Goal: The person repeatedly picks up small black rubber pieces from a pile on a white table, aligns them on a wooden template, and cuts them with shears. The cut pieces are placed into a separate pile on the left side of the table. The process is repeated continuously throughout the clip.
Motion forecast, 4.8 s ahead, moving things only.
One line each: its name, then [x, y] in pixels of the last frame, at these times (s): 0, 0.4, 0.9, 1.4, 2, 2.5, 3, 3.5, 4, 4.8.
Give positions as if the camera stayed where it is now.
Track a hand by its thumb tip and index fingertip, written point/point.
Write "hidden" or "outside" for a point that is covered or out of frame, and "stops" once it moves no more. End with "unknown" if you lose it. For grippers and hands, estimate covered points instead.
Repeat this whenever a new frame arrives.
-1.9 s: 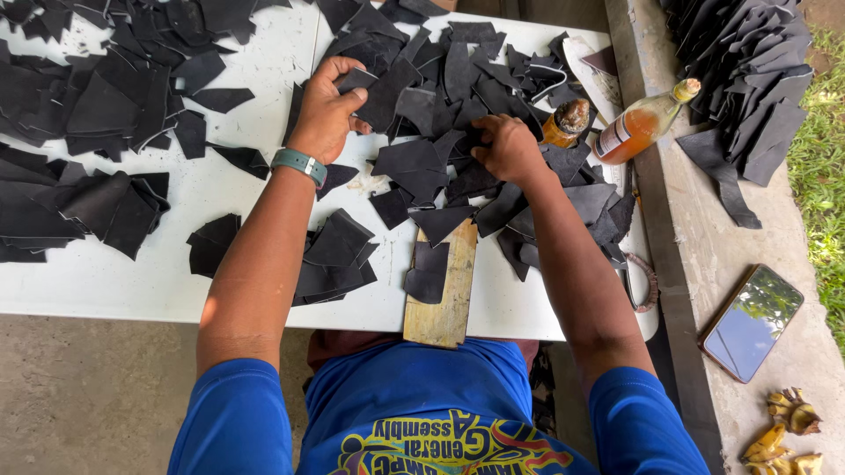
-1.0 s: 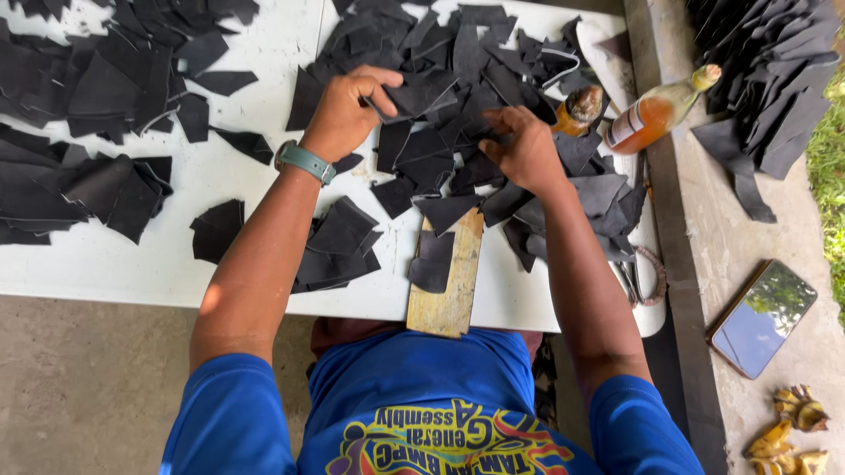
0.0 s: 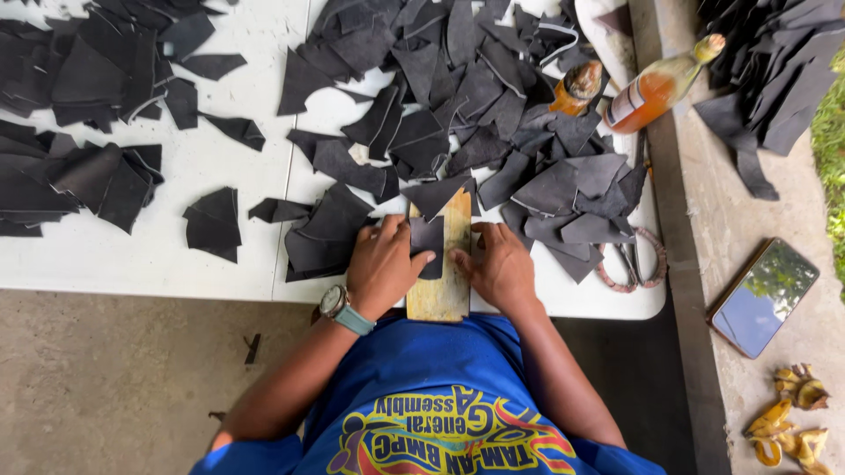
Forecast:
yellowish wooden template board: [438, 255] [454, 256] [451, 245] [439, 256] [449, 274] [446, 273] [450, 257] [452, 239] [454, 241] [426, 232]
black rubber piece with rounded corner: [425, 247] [432, 251] [426, 237] [419, 243] [428, 262] [424, 262] [427, 251] [429, 235] [432, 237] [408, 229]
small five-sided black rubber piece: hidden hidden hidden hidden hidden hidden hidden [471, 228] [472, 237] [484, 260]
left hand: [433, 257]/[405, 230] [426, 236]/[417, 231] [434, 229]/[446, 220] [422, 240]/[434, 231] [433, 256]/[445, 243] [428, 255]/[440, 245] [436, 246]/[442, 231] [440, 230]/[444, 219] [442, 231]/[447, 221] [419, 224]/[423, 212]
right hand: [453, 249]/[476, 227] [456, 250]/[470, 214] [467, 237]/[479, 208] [608, 186]/[661, 172] [471, 162]/[472, 123] [606, 150]/[637, 146] [602, 180]/[607, 178] [499, 236]/[501, 234] [495, 244]/[500, 242] [565, 175]/[639, 138]

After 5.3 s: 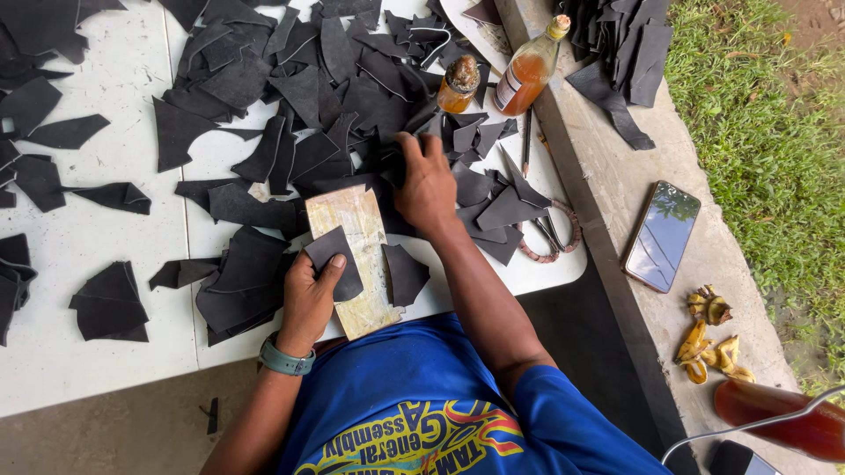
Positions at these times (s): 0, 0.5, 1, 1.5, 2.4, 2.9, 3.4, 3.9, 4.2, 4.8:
yellowish wooden template board: [353, 261] [355, 259] [355, 259] [359, 263] [324, 253] [343, 248] [329, 249] [336, 248] [351, 247] [364, 249]
black rubber piece with rounded corner: [334, 263] [336, 262] [337, 261] [339, 264] [304, 258] [320, 252] [307, 254] [314, 252] [327, 251] [339, 252]
large angular black rubber piece: hidden hidden hidden hidden [546, 171] [507, 201] [466, 199] [449, 216] [470, 211] [468, 204]
left hand: [342, 257]/[344, 245] [343, 257]/[345, 245] [343, 256]/[345, 243] [346, 258]/[349, 250] [312, 252]/[313, 239] [328, 243]/[329, 227] [314, 246]/[314, 230] [321, 245]/[323, 228] [335, 243]/[337, 226] [347, 244]/[352, 229]
right hand: [398, 182]/[397, 133] [415, 174]/[409, 132] [479, 215]/[474, 192] [500, 178]/[502, 164] [542, 181]/[551, 172] [507, 210]/[529, 191] [431, 230]/[445, 215] [434, 226]/[439, 214] [466, 225]/[476, 200] [480, 195]/[488, 180]

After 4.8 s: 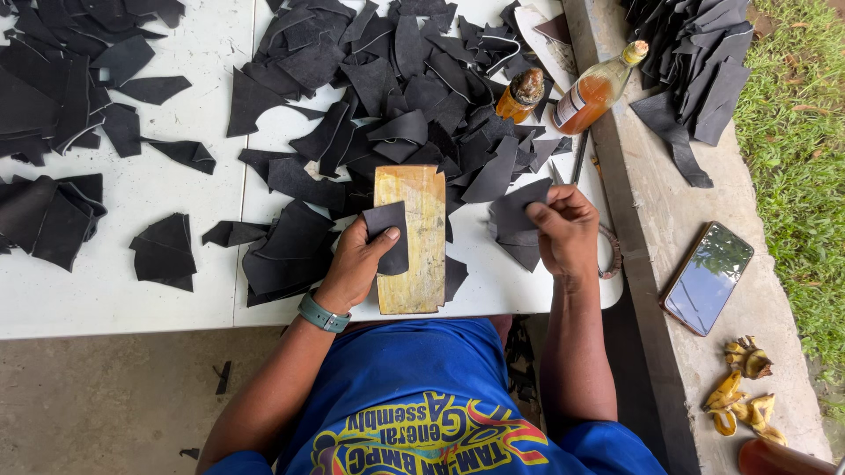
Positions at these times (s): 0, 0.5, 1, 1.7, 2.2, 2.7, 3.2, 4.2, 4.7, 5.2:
yellowish wooden template board: [411, 239] [423, 230] [426, 224] [411, 227] stops
black rubber piece with rounded corner: [387, 237] [402, 227] [405, 224] [394, 228] [395, 229] [397, 229] [387, 227] [383, 231] [390, 233] [390, 233]
large angular black rubber piece: [519, 211] [440, 227] [444, 203] [431, 218] [434, 218] [435, 218] [427, 220] stops
left hand: [396, 231]/[401, 218] [409, 221]/[411, 205] [413, 218]/[414, 201] [393, 212]/[399, 192] [359, 201]/[396, 194] [366, 205]/[399, 196] [413, 236]/[403, 212] [413, 239]/[409, 215] [390, 217]/[403, 205] [393, 220]/[405, 209]
right hand: [533, 203]/[543, 191] [448, 234]/[458, 207] [455, 218]/[459, 199] [421, 260]/[437, 209] [423, 262]/[439, 208] [425, 261]/[439, 210] [451, 268]/[456, 215] [422, 263]/[428, 220] stops

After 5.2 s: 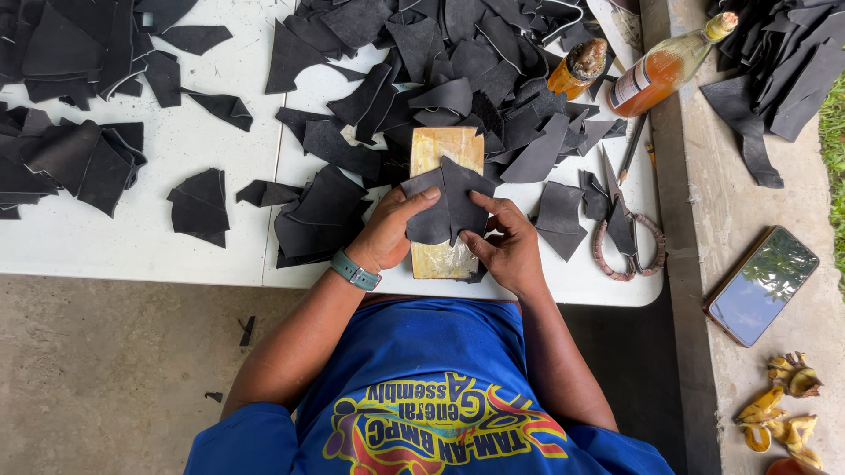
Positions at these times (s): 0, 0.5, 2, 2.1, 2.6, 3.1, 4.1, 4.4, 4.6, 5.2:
yellowish wooden template board: [446, 203] [449, 199] [472, 203] [473, 201] [467, 208] [469, 233] [461, 212] [461, 207] [465, 205] [463, 192]
black rubber piece with rounded corner: [425, 206] [430, 202] [458, 226] [463, 221] [453, 225] [454, 244] [440, 204] [442, 192] [446, 191] [442, 179]
large angular black rubber piece: [466, 197] [474, 196] [487, 193] [494, 188] [585, 164] [466, 209] [480, 203] [523, 203] [549, 174] [506, 171]
left hand: [430, 192]/[443, 182] [423, 189]/[439, 180] [419, 162]/[456, 162] [428, 167]/[460, 167] [452, 221]/[462, 181] [454, 243]/[466, 201] [409, 180]/[440, 174] [443, 199]/[427, 152] [449, 200]/[434, 147] [443, 195]/[433, 135]
right hand: [458, 238]/[469, 195] [462, 232]/[507, 174] [494, 208]/[495, 199] [500, 205]/[503, 199] [580, 181]/[587, 166] [482, 212]/[479, 188] [460, 222]/[465, 208] [521, 208]/[531, 180] [559, 190]/[578, 185] [491, 208]/[512, 177]

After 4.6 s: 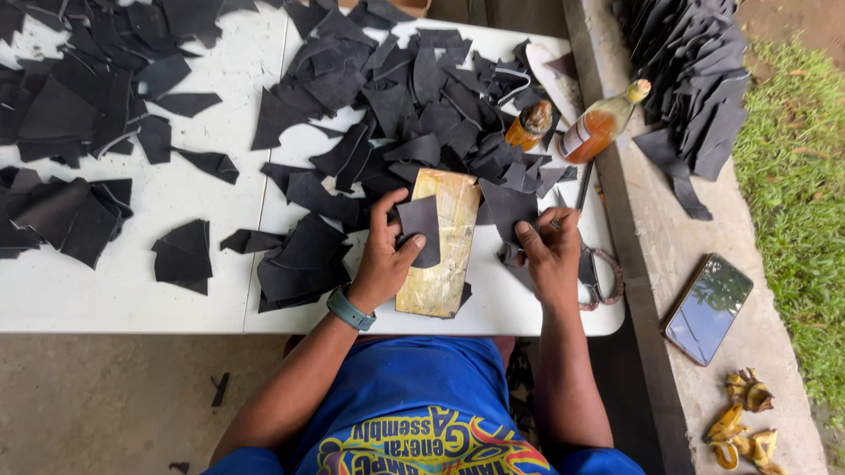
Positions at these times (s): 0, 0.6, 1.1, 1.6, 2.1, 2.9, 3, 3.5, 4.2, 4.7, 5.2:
yellowish wooden template board: [437, 243] [434, 231] [440, 226] [428, 224] [430, 227] [434, 226] [430, 226] [423, 224] [411, 234] [431, 233] [432, 241]
black rubber piece with rounded corner: [419, 231] [415, 221] [424, 224] [412, 223] [411, 226] [414, 221] [410, 224] [406, 224] [393, 230] [413, 228] [414, 237]
large angular black rubber piece: [508, 211] [471, 210] [485, 200] [475, 203] [455, 216] [451, 243] [451, 220] [441, 213] [426, 223] [448, 228] [447, 237]
left hand: [422, 239]/[405, 192] [416, 235]/[404, 183] [419, 241]/[412, 185] [425, 241]/[422, 215] [426, 243]/[431, 212] [436, 240]/[433, 215] [433, 229]/[429, 218] [428, 230]/[422, 218] [414, 236]/[408, 224] [435, 243]/[430, 227] [435, 250]/[431, 235]
right hand: [518, 225]/[533, 219] [460, 244]/[476, 216] [469, 237]/[490, 210] [464, 243]/[476, 214] [450, 257]/[458, 223] [445, 248]/[473, 198] [442, 247]/[480, 207] [435, 248]/[446, 217] [460, 317]/[455, 292] outside/[664, 457] [519, 284]/[539, 228]

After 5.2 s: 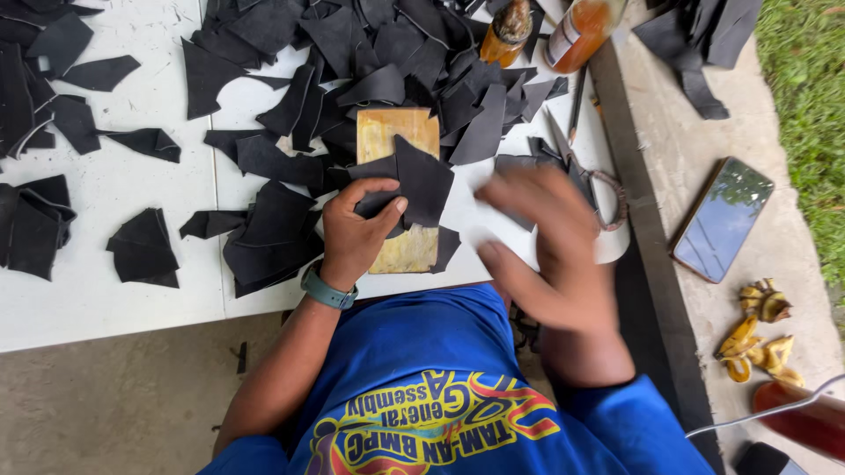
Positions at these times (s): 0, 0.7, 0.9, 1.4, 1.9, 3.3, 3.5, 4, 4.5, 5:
yellowish wooden template board: [399, 191] [356, 180] [330, 171] [337, 181] [383, 190] [376, 200] [370, 201] [340, 188] [344, 192] [365, 192]
black rubber piece with rounded corner: [378, 190] [339, 186] [313, 179] [321, 186] [362, 194] [360, 205] [354, 205] [323, 195] [327, 199] [348, 199]
large angular black rubber piece: [422, 181] [518, 105] [518, 105] [518, 105] [518, 105] [518, 105] [518, 105] [518, 105] hidden hidden
rectangular black rubber piece: [523, 202] [523, 202] [522, 200] [479, 203] [414, 180] [400, 191] [394, 190] [364, 176] [367, 181] [384, 184]
four-sided black rubber scrap: [515, 172] [515, 172] [515, 172] [480, 170] hidden hidden [459, 193] [459, 193] [459, 193] [443, 214]
left hand: [403, 201]/[397, 185] [365, 188]/[355, 174] [340, 181]/[327, 167] [346, 188]/[334, 176] [380, 197]/[373, 173] [367, 201]/[343, 168] [360, 201]/[337, 169] [328, 194]/[300, 164] [334, 196]/[305, 165] [355, 194]/[332, 162]
right hand: [480, 243]/[493, 174] [571, 150]/[585, 131] [530, 207]/[553, 182] [495, 206]/[499, 186] [436, 197]/[443, 184] [418, 208]/[429, 195] [412, 221]/[421, 191] [536, 149]/[561, 106] [484, 171]/[484, 142] [460, 221]/[474, 192]

